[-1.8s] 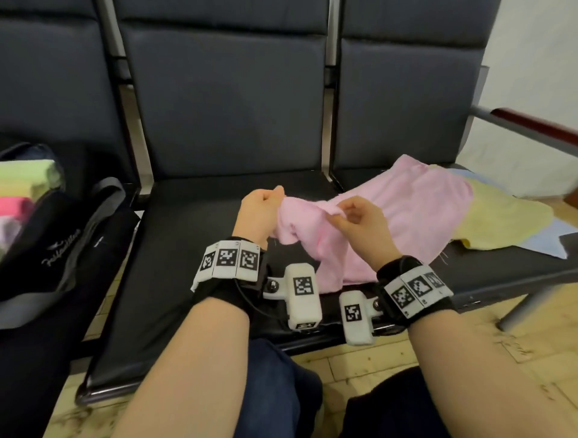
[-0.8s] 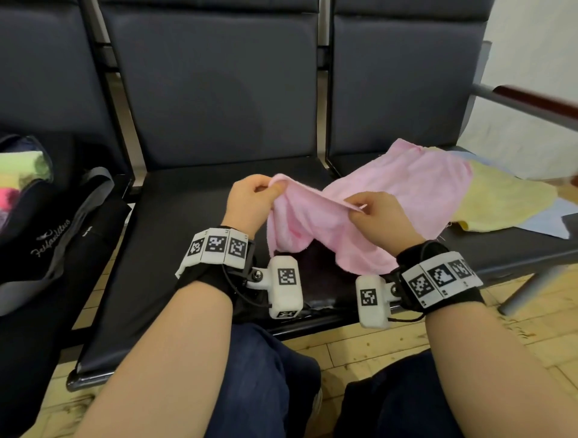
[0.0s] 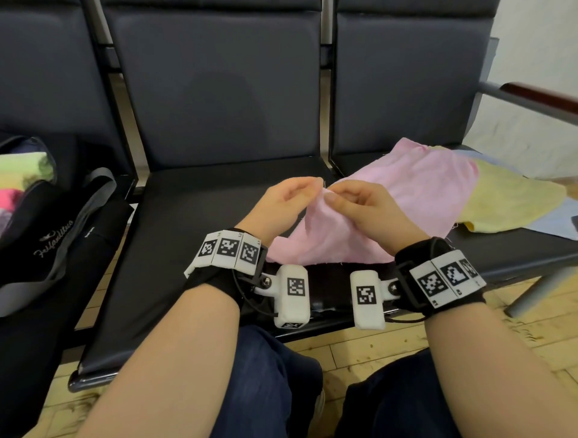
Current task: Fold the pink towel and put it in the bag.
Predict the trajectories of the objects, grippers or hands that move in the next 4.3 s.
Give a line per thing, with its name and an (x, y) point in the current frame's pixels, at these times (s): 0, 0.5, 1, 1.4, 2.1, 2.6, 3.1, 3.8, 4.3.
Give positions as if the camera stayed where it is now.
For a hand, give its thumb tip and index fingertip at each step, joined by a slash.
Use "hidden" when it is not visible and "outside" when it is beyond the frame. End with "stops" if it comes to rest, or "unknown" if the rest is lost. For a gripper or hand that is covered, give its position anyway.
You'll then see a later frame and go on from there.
pink towel: (388, 179) (352, 194) (327, 206) (345, 212) (296, 201) (299, 216) (302, 226) (307, 225) (309, 226)
left hand: (317, 182)/(323, 179) (254, 164)/(260, 168) (222, 155)/(228, 158) (332, 219)/(328, 224) (227, 148)/(231, 154) (262, 161)/(267, 159) (269, 170)/(273, 175) (294, 181)/(302, 179) (309, 178)/(316, 184)
right hand: (327, 195)/(320, 196) (349, 205)/(349, 207) (391, 196)/(389, 194) (338, 188)/(343, 192) (355, 229)/(359, 235) (346, 190)/(335, 179) (316, 185)/(315, 192) (313, 182)/(311, 177) (313, 176)/(320, 182)

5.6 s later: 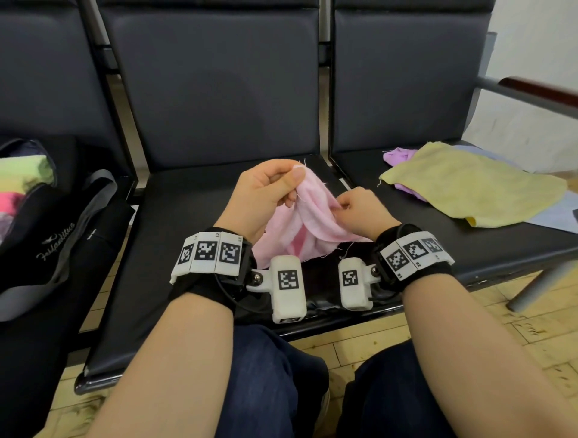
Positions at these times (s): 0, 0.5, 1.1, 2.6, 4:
pink towel: (303, 221) (310, 198) (305, 228) (308, 193) (318, 208)
left hand: (298, 173)/(307, 171) (226, 152)/(231, 149) (215, 155)/(220, 153) (182, 112)/(190, 110) outside
right hand: (334, 206)/(341, 220) (399, 178)/(397, 188) (361, 211)/(363, 191) (427, 147)/(427, 150) (425, 9)/(419, 18)

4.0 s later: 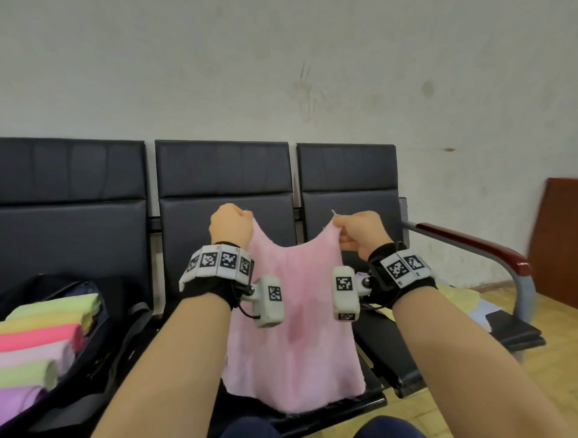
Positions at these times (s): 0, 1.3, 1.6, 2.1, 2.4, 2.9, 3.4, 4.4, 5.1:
pink towel: (298, 321) (309, 333) (308, 328) (298, 291) (314, 263) (301, 299) (249, 263) (245, 343) (246, 345)
left hand: (244, 211)/(244, 220) (316, 232)/(307, 225) (308, 233)/(312, 225) (275, 202)/(279, 195) (266, 202)/(265, 192) (247, 179)/(243, 185) (214, 204)/(216, 201) (224, 385)/(228, 377) (228, 386)/(229, 386)
right hand: (335, 227)/(334, 229) (328, 248)/(304, 232) (325, 250)/(325, 225) (334, 237)/(328, 237) (338, 197)/(347, 198) (340, 191)/(369, 192) (277, 214)/(289, 216) (277, 375)/(287, 376) (282, 370)/(283, 363)

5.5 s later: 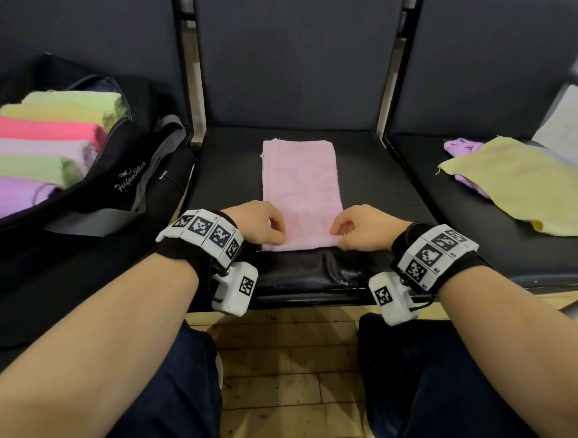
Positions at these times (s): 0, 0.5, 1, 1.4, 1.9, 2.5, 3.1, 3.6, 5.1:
pink towel: (302, 195) (303, 196) (305, 205) (303, 202) (309, 214) (309, 212) (313, 234) (319, 234) (316, 230)
left hand: (280, 236)/(284, 237) (279, 226)/(283, 221) (278, 229)/(287, 234) (280, 232)/(283, 226) (282, 227)/(276, 240) (282, 240)/(286, 222) (280, 225)/(281, 236) (304, 226)/(291, 225) (302, 222)/(289, 217)
right hand: (340, 241)/(330, 237) (351, 226)/(335, 219) (346, 229)/(336, 234) (341, 234)/(335, 223) (344, 226)/(337, 230) (344, 237)/(332, 224) (341, 221)/(334, 230) (339, 226)/(343, 229) (336, 234)/(336, 224)

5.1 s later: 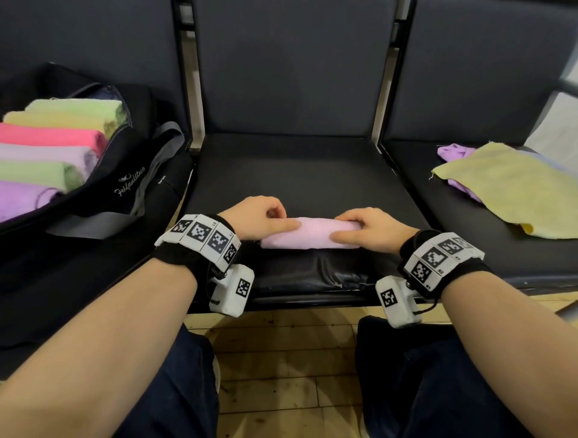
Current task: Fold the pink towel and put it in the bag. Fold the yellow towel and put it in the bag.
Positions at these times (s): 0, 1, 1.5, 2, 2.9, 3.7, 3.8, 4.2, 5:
pink towel: (311, 233) (316, 198) (315, 202) (312, 209) (178, 118) (116, 121) (115, 122) (106, 121) (81, 112)
left hand: (298, 226)/(285, 220) (278, 211)/(281, 196) (272, 218)/(275, 198) (277, 192)/(274, 190) (65, 72)/(70, 74) (12, 83)/(19, 78) (12, 83)/(19, 79) (1, 94)/(8, 99) (73, 68)/(66, 72)
right hand: (331, 237)/(331, 228) (352, 218)/(352, 196) (362, 219)/(360, 199) (351, 207)/(358, 202) (171, 97)/(189, 90) (100, 95)/(105, 91) (94, 94)/(106, 92) (68, 99)/(85, 99) (102, 80)/(137, 82)

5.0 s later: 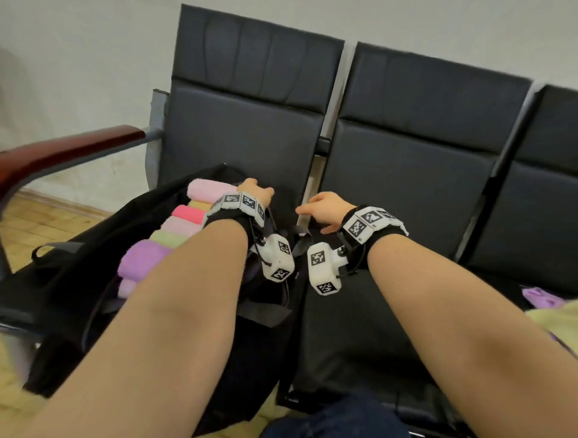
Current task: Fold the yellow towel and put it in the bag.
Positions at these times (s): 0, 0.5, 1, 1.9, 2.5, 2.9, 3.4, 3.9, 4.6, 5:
yellow towel: (558, 325) (558, 325) (558, 325) outside outside (542, 352) (560, 372) (558, 375) (539, 365) (520, 358)
left hand: (271, 191)/(258, 188) (453, 278)/(439, 273) outside outside (554, 225)/(547, 229) (460, 293)/(457, 290) (539, 316)/(526, 314) (518, 318)/(518, 318) (482, 335)/(494, 313) (444, 290)/(447, 292)
right hand: (297, 208)/(309, 207) (508, 315)/(512, 309) outside outside outside (560, 320)/(550, 329) (524, 324)/(529, 335) (524, 332)/(523, 325) (472, 330)/(461, 323) (481, 322)/(481, 326)

